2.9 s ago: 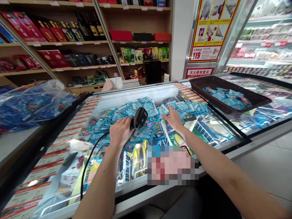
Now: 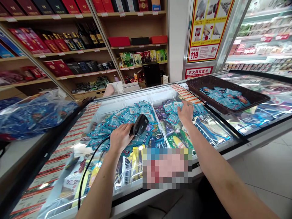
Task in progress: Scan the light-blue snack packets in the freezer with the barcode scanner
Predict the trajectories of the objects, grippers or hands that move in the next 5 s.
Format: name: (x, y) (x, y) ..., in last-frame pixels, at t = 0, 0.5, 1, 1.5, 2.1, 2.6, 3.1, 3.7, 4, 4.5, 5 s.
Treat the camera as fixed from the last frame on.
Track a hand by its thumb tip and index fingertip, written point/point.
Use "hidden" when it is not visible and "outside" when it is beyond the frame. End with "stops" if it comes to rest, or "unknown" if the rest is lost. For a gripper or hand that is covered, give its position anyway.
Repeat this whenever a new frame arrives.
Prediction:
black handheld barcode scanner: (140, 125) (141, 123) (137, 123) (138, 125) (141, 126) (143, 122) (146, 121) (145, 123) stops
light-blue snack packet: hidden hidden (151, 119) (154, 121) (157, 115) (156, 115) (156, 114) (156, 115) (156, 115) (156, 115) (161, 112)
left hand: (133, 132)/(134, 126) (135, 130)/(135, 124) (131, 131)/(131, 125) (132, 132)/(132, 126) (134, 132)/(136, 126) (137, 130)/(138, 123) (140, 127)/(140, 123) (138, 130)/(140, 124) stops
right hand: (179, 107)/(183, 103) (174, 113)/(173, 110) (154, 123)/(151, 117) (151, 122)/(161, 116) (158, 119)/(161, 108) (159, 117)/(160, 109) (160, 116)/(161, 107) (160, 115)/(161, 107) (160, 116)/(160, 108) (159, 116)/(160, 109) (163, 113)/(167, 103)

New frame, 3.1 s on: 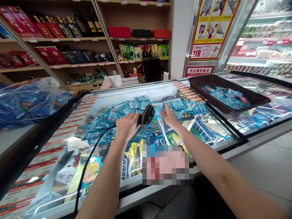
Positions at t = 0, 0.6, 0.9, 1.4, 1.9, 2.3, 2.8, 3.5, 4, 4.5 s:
black handheld barcode scanner: (147, 116) (146, 118) (146, 118) (146, 118) (144, 118) (143, 118) (141, 118) (131, 115) (130, 115) (132, 115)
light-blue snack packet: (158, 109) (158, 110) (158, 110) (157, 110) (163, 108) (170, 108) (168, 105) stops
light-blue snack packet: hidden hidden hidden hidden hidden hidden hidden (142, 117) (142, 118) (148, 117)
left hand: (141, 122)/(140, 117) (138, 125)/(140, 119) (139, 125)/(140, 119) (139, 125)/(140, 119) (138, 125)/(139, 119) (136, 125)/(138, 119) (134, 125)/(135, 119) (126, 123)/(125, 117) (125, 123)/(124, 117) (127, 123)/(127, 117)
right hand: (161, 111)/(162, 103) (161, 111)/(162, 103) (161, 111)/(162, 103) (160, 112)/(161, 104) (165, 109)/(169, 99) (168, 110)/(170, 102) (164, 110)/(163, 112) (151, 121)/(148, 115) (146, 137)/(146, 126) (153, 121)/(156, 115)

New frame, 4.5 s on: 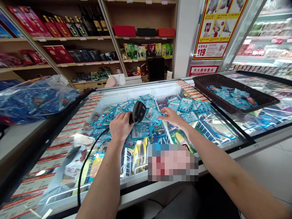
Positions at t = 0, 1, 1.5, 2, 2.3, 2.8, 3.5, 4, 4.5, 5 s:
black handheld barcode scanner: (138, 113) (144, 117) (145, 117) (146, 117) (146, 117) (147, 118) (149, 118) (138, 112) (136, 111) (139, 113)
light-blue snack packet: (153, 115) (162, 107) (162, 107) (161, 107) (160, 107) (160, 107) (162, 106) (184, 105) stops
light-blue snack packet: hidden hidden hidden hidden hidden hidden hidden (149, 116) (148, 117) (157, 114)
left hand: (133, 120)/(132, 114) (138, 123)/(139, 117) (138, 124)/(139, 117) (139, 123)/(140, 117) (139, 123)/(140, 117) (140, 124)/(141, 118) (141, 125)/(143, 118) (134, 120)/(133, 115) (132, 119)/(130, 114) (135, 120)/(133, 115)
right hand: (159, 118)/(161, 113) (167, 109)/(169, 106) (167, 109)/(169, 106) (167, 109)/(168, 106) (166, 109)/(168, 106) (166, 109)/(168, 107) (167, 109)/(169, 106) (175, 106)/(177, 102) (157, 125)/(152, 120) (160, 118)/(160, 112)

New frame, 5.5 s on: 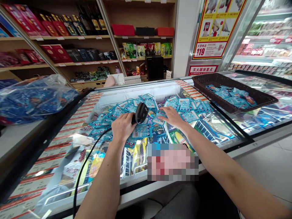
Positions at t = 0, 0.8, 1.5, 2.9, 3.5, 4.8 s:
black handheld barcode scanner: (141, 113) (141, 114) (144, 115) (146, 117) (146, 117) (143, 115)
light-blue snack packet: (159, 118) (160, 115) (164, 104) (161, 105) (161, 105) (173, 104)
left hand: (135, 121)/(135, 115) (135, 121)/(135, 116) (138, 122)/(138, 117) (140, 124)/(141, 118) (139, 124)/(140, 118) (137, 122)/(137, 116)
right hand: (159, 118)/(159, 110) (162, 112)/(164, 104) (168, 105)/(170, 104) (167, 106)/(169, 105) (167, 106)/(169, 105) (166, 110)/(164, 109)

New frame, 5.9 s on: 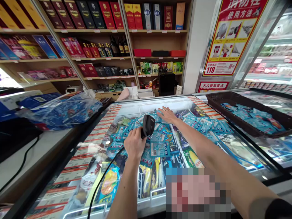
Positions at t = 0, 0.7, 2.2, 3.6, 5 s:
black handheld barcode scanner: (148, 126) (151, 127) (165, 132) (168, 135) (165, 132)
light-blue snack packet: hidden (163, 123) (181, 121) (181, 121) (190, 122)
left hand: (144, 135)/(143, 129) (147, 135)/(145, 129) (159, 138)/(160, 132) (162, 141)/(162, 134) (159, 139)/(160, 132)

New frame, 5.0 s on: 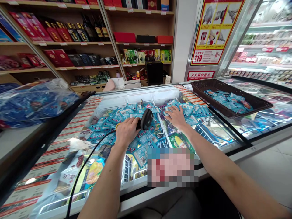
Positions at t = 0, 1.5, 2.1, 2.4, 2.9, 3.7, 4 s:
black handheld barcode scanner: (146, 120) (143, 119) (145, 119) (146, 120) (149, 121) (153, 123) (153, 123)
left hand: (140, 127)/(140, 120) (138, 125)/(138, 120) (138, 126)/(139, 120) (140, 127)/(140, 120) (141, 127)/(143, 120) (145, 128)/(147, 123) (145, 128)/(147, 123)
right hand: (166, 116)/(165, 112) (163, 113)/(163, 114) (169, 112)/(170, 105) (168, 112)/(167, 108) (166, 112)/(167, 112) stops

